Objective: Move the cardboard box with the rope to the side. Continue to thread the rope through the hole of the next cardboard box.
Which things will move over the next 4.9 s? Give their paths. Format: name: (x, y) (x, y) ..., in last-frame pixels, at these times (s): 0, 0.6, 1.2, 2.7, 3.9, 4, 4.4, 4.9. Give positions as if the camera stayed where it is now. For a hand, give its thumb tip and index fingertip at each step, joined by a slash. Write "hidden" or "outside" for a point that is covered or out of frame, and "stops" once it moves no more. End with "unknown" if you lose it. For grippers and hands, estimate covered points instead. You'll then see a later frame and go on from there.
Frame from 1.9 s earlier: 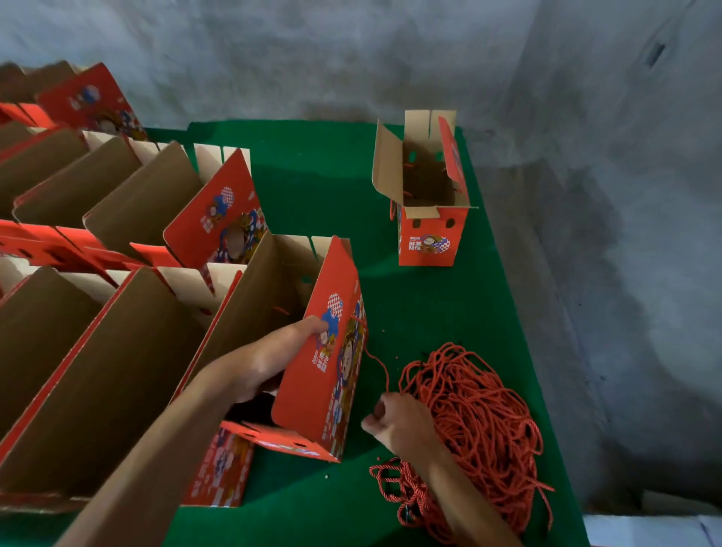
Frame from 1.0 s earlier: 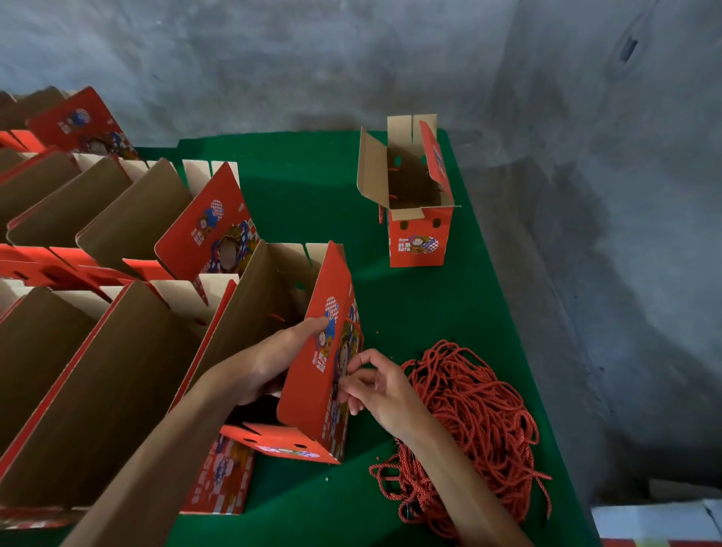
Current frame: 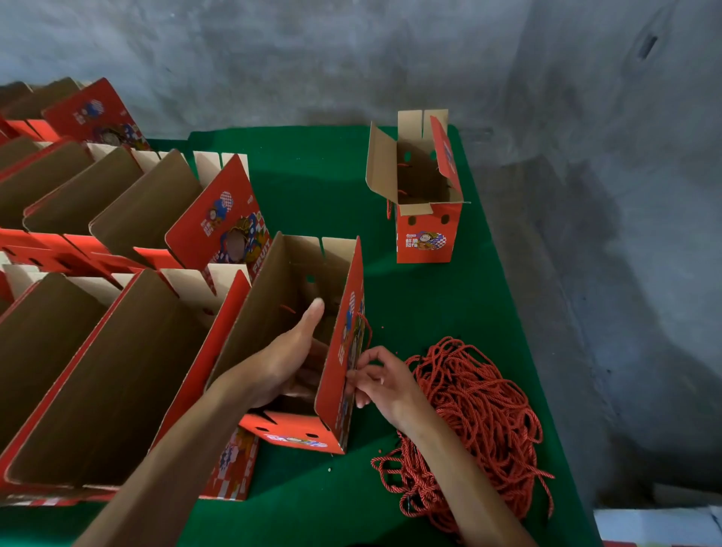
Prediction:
red printed cardboard box: (298, 344) (296, 337) (332, 305) (433, 227) (424, 192) stops
red printed cardboard box: (133, 386) (133, 386) (133, 386) (133, 386) (173, 403) (204, 406) (285, 395) (271, 397)
short red rope: (369, 333) (350, 322) hidden hidden hidden hidden hidden (459, 211)
left hand: (329, 306)/(344, 362) (344, 357)/(337, 352) (369, 329)/(366, 331) (426, 256)/(436, 248) (272, 326)/(277, 321) (294, 325)/(296, 323) (358, 334)/(365, 342) (324, 325)/(328, 336)
right hand: (350, 376)/(358, 373) (337, 408)/(342, 358) (356, 381)/(368, 365) (416, 321)/(420, 309) (321, 312)/(321, 281) (350, 328)/(345, 302) (383, 409)/(395, 400) (368, 397)/(372, 402)

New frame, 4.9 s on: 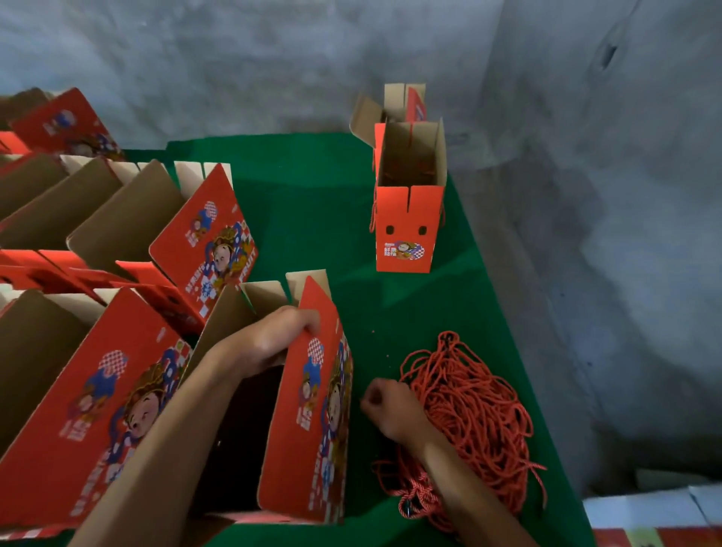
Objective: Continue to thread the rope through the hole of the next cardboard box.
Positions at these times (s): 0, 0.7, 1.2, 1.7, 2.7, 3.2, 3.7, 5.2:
red printed cardboard box: (271, 406) (272, 405) (268, 403) (265, 401) (284, 393) (283, 396) (246, 364) (240, 390)
short red rope: (373, 397) (342, 362) (347, 354) (366, 353) (376, 414) (374, 416) (322, 350) (319, 357)
left hand: (317, 332)/(322, 342) (313, 291)/(327, 328) unknown
right hand: (362, 402)/(367, 406) (340, 357)/(337, 365) (345, 360)/(344, 361) (379, 346)/(374, 366) (389, 367)/(391, 368) (365, 369)/(375, 380) (325, 392)/(322, 397) (395, 407)/(390, 397)

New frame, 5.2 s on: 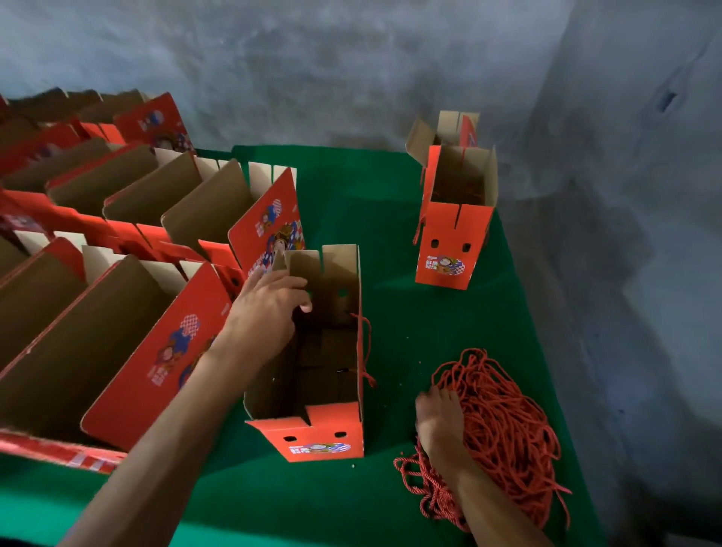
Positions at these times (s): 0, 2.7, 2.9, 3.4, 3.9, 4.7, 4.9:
red printed cardboard box: (312, 355) (341, 376) (349, 376) (315, 369) (308, 371) stops
short red rope: hidden (430, 368) (424, 341) (412, 329) (391, 381) (387, 358) (390, 360)
left hand: (282, 317)/(308, 303) (387, 347)/(384, 352) (415, 290)/(413, 329) (379, 359)/(364, 353) (371, 366)/(380, 359) (355, 360)/(359, 379) (353, 361)/(359, 382)
right hand: (425, 413)/(420, 403) (436, 376)/(422, 390) (427, 335)/(418, 350) (432, 289)/(417, 287) (423, 390)/(432, 377) (402, 392)/(397, 370) (404, 385)/(406, 383)

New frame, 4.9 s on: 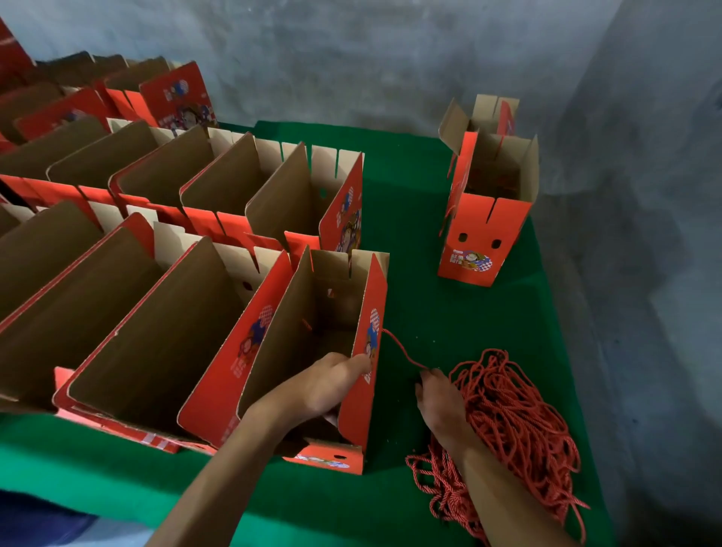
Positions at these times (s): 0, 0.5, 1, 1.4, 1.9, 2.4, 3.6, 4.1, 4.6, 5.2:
red printed cardboard box: (323, 359) (320, 357) (319, 356) (324, 354) (318, 358) (329, 363) (448, 317) (471, 285) (480, 249) (484, 243)
short red rope: (406, 353) (408, 358) (404, 362) (402, 362) (397, 376) (397, 376) (397, 376) hidden hidden hidden
left hand: (374, 357)/(378, 378) (366, 356)/(369, 374) (363, 357)/(366, 368) (355, 332)/(379, 380) (373, 393)/(364, 392) (296, 341)/(316, 319) (416, 262)/(415, 264) (448, 247)/(451, 258) (494, 262)/(476, 215) (458, 258)/(442, 235)
right hand: (419, 379)/(420, 378) (390, 408)/(395, 411) (385, 398)/(378, 406) (380, 395)/(372, 406) (404, 414)/(404, 402) (455, 424)/(449, 412) (489, 379)/(478, 355) (484, 329)/(500, 318) (492, 289)/(507, 282) (500, 333)/(507, 320)

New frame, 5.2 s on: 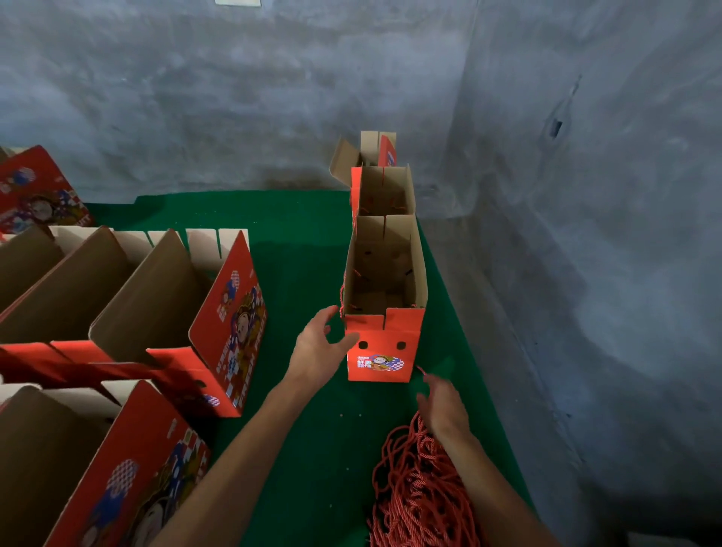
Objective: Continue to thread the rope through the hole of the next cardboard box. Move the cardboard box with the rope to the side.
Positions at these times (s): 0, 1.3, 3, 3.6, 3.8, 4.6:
red printed cardboard box: (85, 468) (87, 541) (189, 542) outside outside outside
short red rope: hidden (270, 454) (323, 491) (338, 525) (323, 509) outside
left hand: (356, 333)/(338, 307) (143, 461)/(144, 454) (239, 487)/(238, 489) outside/(270, 529) outside outside
right hand: (421, 392)/(426, 374) (261, 446)/(256, 463) (335, 509)/(344, 539) (365, 498)/(367, 501) outside/(324, 541) outside

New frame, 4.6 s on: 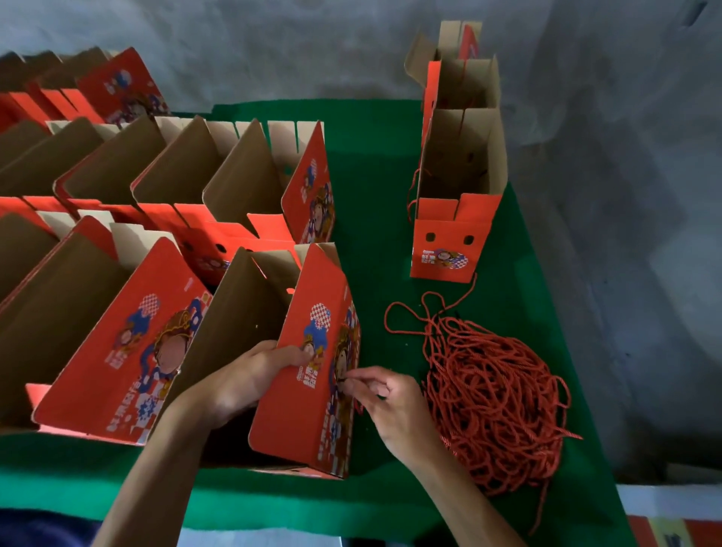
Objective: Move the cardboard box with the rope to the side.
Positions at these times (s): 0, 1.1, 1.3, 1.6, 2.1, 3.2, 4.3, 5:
red printed cardboard box: (276, 363) (288, 357) (285, 357) (287, 360) (284, 365) (314, 341) (323, 363) (322, 367)
short red rope: (359, 400) (367, 370) (368, 360) (363, 366) (365, 362) hidden hidden hidden
short red rope: hidden hidden hidden hidden hidden (406, 350) (404, 322) (414, 302)
left hand: (317, 349)/(324, 361) (321, 320)/(343, 366) (345, 401)/(339, 383) (334, 407)/(333, 382) (216, 342)/(252, 313) (353, 331)/(346, 325) (385, 340)/(386, 329) (413, 323)/(398, 341)
right hand: (347, 384)/(343, 381) (349, 395)/(343, 406) (352, 395)/(345, 403) (364, 386)/(358, 389) (417, 394)/(417, 387) (411, 348)/(410, 341) (398, 334)/(390, 314) (409, 303)/(401, 300)

